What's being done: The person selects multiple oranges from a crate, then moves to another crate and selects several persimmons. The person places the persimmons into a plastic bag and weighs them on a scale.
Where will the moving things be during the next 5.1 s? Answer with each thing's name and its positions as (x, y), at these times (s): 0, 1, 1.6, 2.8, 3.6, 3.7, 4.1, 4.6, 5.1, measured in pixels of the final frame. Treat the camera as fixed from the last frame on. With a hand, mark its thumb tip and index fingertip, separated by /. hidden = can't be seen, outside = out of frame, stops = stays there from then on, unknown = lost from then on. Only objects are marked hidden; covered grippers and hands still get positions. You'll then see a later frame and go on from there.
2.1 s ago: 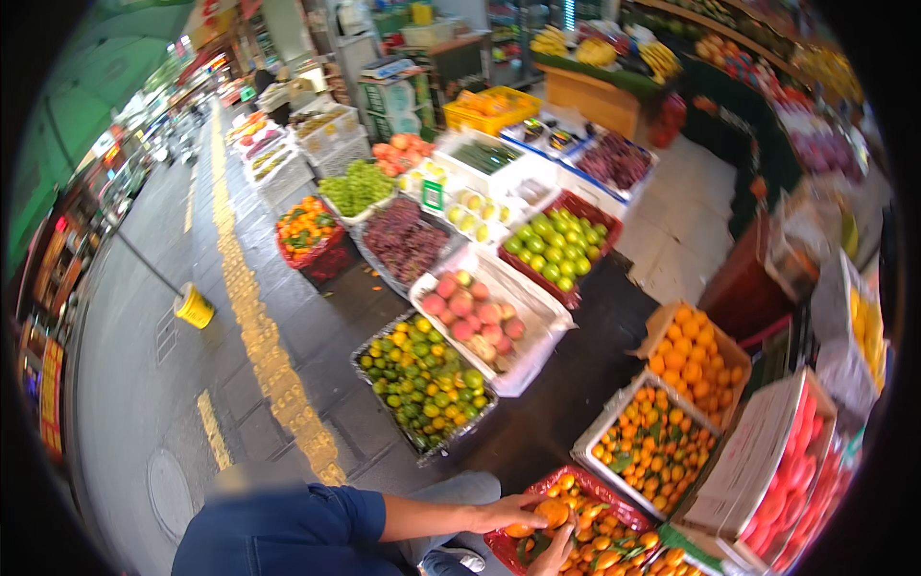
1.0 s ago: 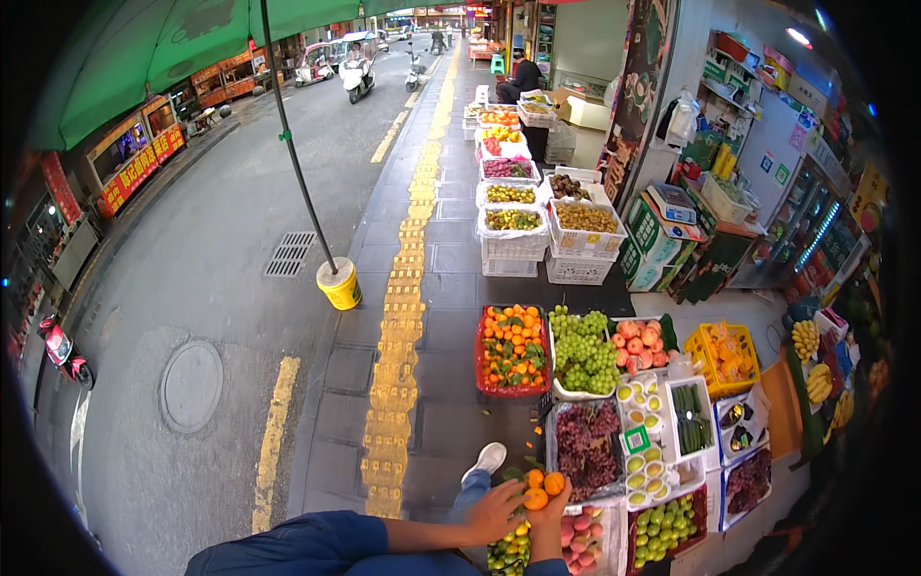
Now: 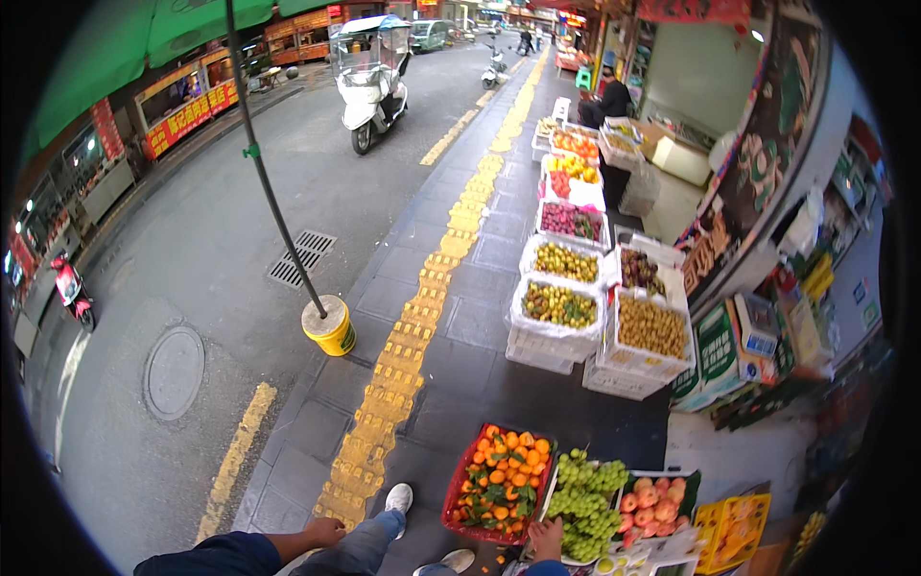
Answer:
left hand: (345, 533)/(342, 529) (343, 476)/(342, 471) (392, 566)/(391, 561) (467, 506)/(470, 505) (475, 327)/(471, 320) (478, 319)/(473, 315) (584, 321)/(575, 322) (594, 353)/(582, 356) (697, 345)/(689, 346)
right hand: (561, 517)/(548, 525) (524, 373)/(531, 381) (390, 341)/(400, 343) (291, 425)/(295, 421) (468, 465)/(462, 465) (509, 452)/(502, 453) (616, 420)/(611, 424) (729, 460)/(726, 461) (788, 377)/(785, 380)

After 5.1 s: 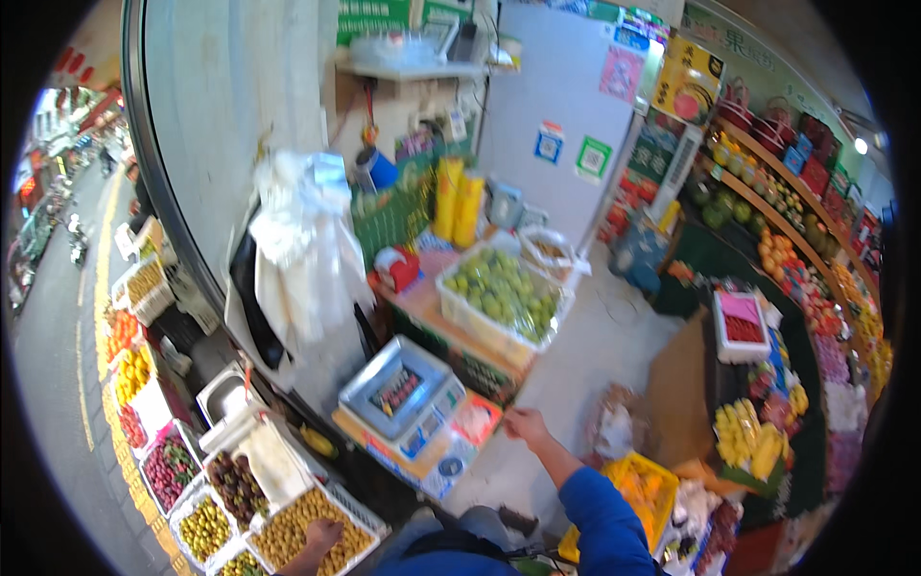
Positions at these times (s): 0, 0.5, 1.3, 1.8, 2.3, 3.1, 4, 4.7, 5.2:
clear plastic container: hidden hidden (391, 42) (394, 39) (390, 42) outside outside hidden hidden
left hand: (342, 528)/(338, 534) (407, 176)/(402, 171) (381, 50)/(374, 53) (377, 49)/(373, 52) (378, 50)/(370, 51) outside outside unknown
right hand: (507, 413)/(506, 421) (505, 334)/(500, 333) (486, 314)/(477, 311) (486, 314)/(476, 313) (488, 316)/(477, 315) (486, 318)/(477, 319) (408, 476)/(410, 475) unknown

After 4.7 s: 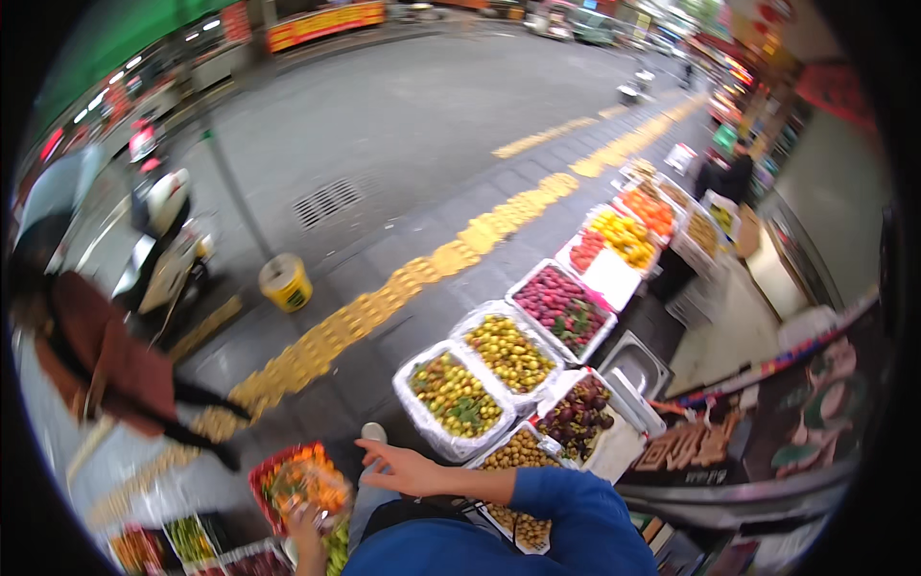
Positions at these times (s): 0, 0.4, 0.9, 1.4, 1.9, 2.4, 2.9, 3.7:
clear plastic container: (311, 497) (332, 272) (443, 183) (534, 193) (558, 213) (556, 233) (554, 235) (549, 238)
small red persimmon: hidden hidden hidden hidden (589, 262) (587, 264) (586, 235) (560, 243)
left hand: (313, 504)/(318, 502) (320, 276)/(325, 283) (425, 183)/(428, 182) (529, 184)/(543, 195) (558, 202)/(569, 216) (559, 226)/(568, 244) (564, 233)/(572, 250) (556, 232)/(563, 251)
right hand: (369, 479)/(360, 442) (430, 325)/(428, 330) (460, 188)/(463, 188) (543, 199)/(543, 206) (587, 258)/(588, 265) (584, 261)/(591, 267) (584, 233)/(591, 238) (570, 244)/(575, 247)

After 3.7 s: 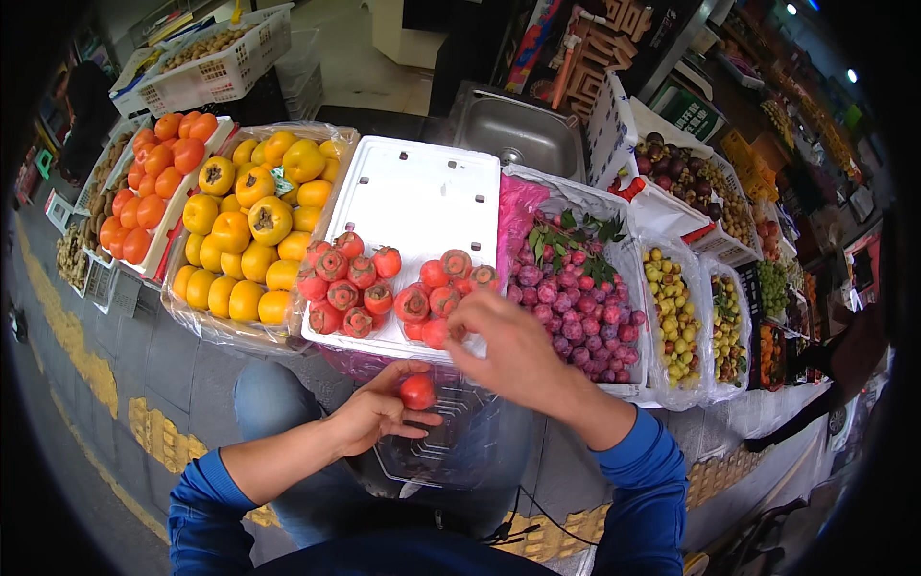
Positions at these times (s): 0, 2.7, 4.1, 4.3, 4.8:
clear plastic container: (435, 429) (380, 194) (389, 185) stops
small red persimmon: (417, 390) (526, 291) (399, 172) (355, 152) (333, 179)
small red persimmon: (484, 278) (484, 278) (518, 254) (454, 199) (381, 185)
left hand: (400, 421)/(424, 367) (345, 156)/(341, 142) (404, 164)/(410, 175) (352, 132)/(365, 155) (320, 159)/(348, 175)
right hand: (456, 352)/(459, 328) (530, 293)/(522, 283) (513, 244)/(500, 246) (437, 204)/(447, 198) (360, 178)/(363, 151)

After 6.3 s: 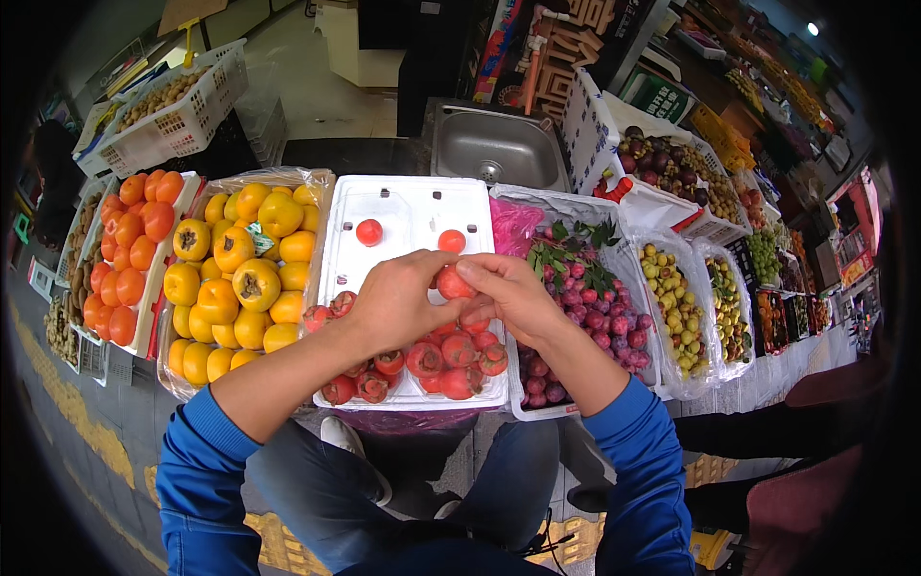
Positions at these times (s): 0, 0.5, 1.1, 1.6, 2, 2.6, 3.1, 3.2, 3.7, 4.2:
small red persimmon: (455, 281) (410, 272) (420, 297) (462, 310) stops
small red persimmon: (492, 359) (492, 359) (492, 359) (508, 324) (498, 314) stops
small red persimmon: (459, 350) (459, 350) (459, 350) (459, 350) (458, 347) (457, 342) (425, 272) (419, 278) (413, 286) (428, 313)
small red persimmon: (460, 382) (460, 382) (460, 382) (460, 382) (460, 382) (463, 384) (504, 360) (498, 356) stops
small red persimmon: (424, 359) (424, 359) (424, 359) (424, 359) (424, 359) (424, 359) (424, 359) (424, 359) (440, 358) (531, 368)
left hand: (459, 300)/(454, 258) (418, 287)/(400, 264) (421, 315)/(412, 287) (457, 327)/(450, 299) (443, 363)/(466, 335) (443, 359)/(456, 337) (424, 280)/(423, 265) (419, 285)/(418, 269) (417, 299)/(411, 279) (419, 332)/(421, 299)
right hand: (465, 270)/(456, 269) (441, 325)/(465, 317) (480, 340)/(488, 328) (506, 347)/(507, 316) (497, 337)/(503, 313) (456, 400)/(469, 364) (495, 371)/(508, 343) (491, 372)/(506, 337) (444, 374)/(445, 329) (515, 390)/(536, 347)

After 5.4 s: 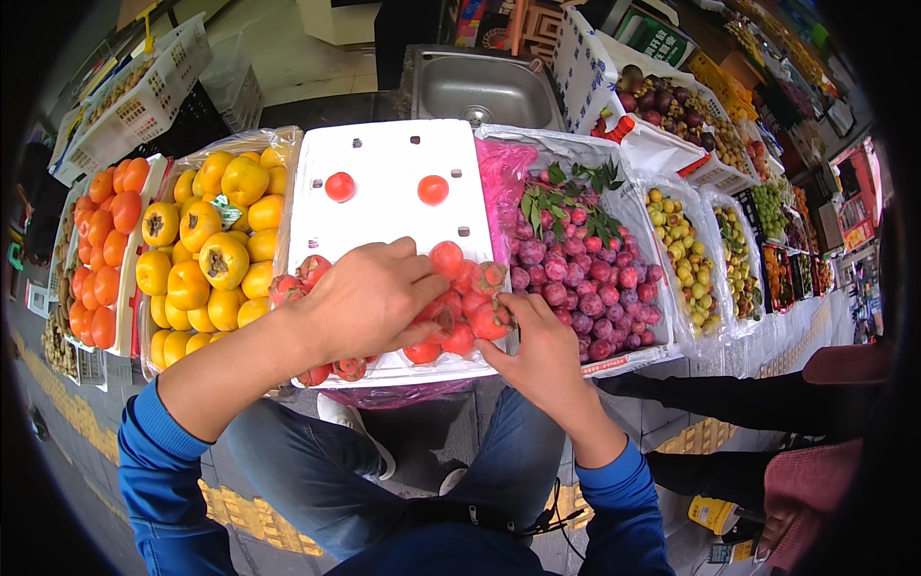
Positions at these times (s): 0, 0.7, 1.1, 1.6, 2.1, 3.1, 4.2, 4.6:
small red persimmon: (491, 320) (493, 321) (493, 321) hidden hidden hidden (483, 341) (462, 291)
small red persimmon: hidden (288, 330) (288, 330) (288, 330) (288, 330) (263, 315) (301, 304) (301, 304)
left hand: (418, 327)/(437, 286) (442, 415)/(434, 400) (420, 367)/(424, 377) (431, 377)/(431, 385) (335, 375)/(301, 356) (278, 331)/(256, 303) (435, 341)/(430, 303) (433, 342)/(422, 315)
right hand: (488, 340)/(504, 300) (481, 227)/(480, 225) (469, 254)/(469, 255) (319, 322)/(306, 282) (384, 337)/(380, 309) (376, 280)/(372, 253) (475, 361)/(484, 317) (462, 311)/(450, 278)

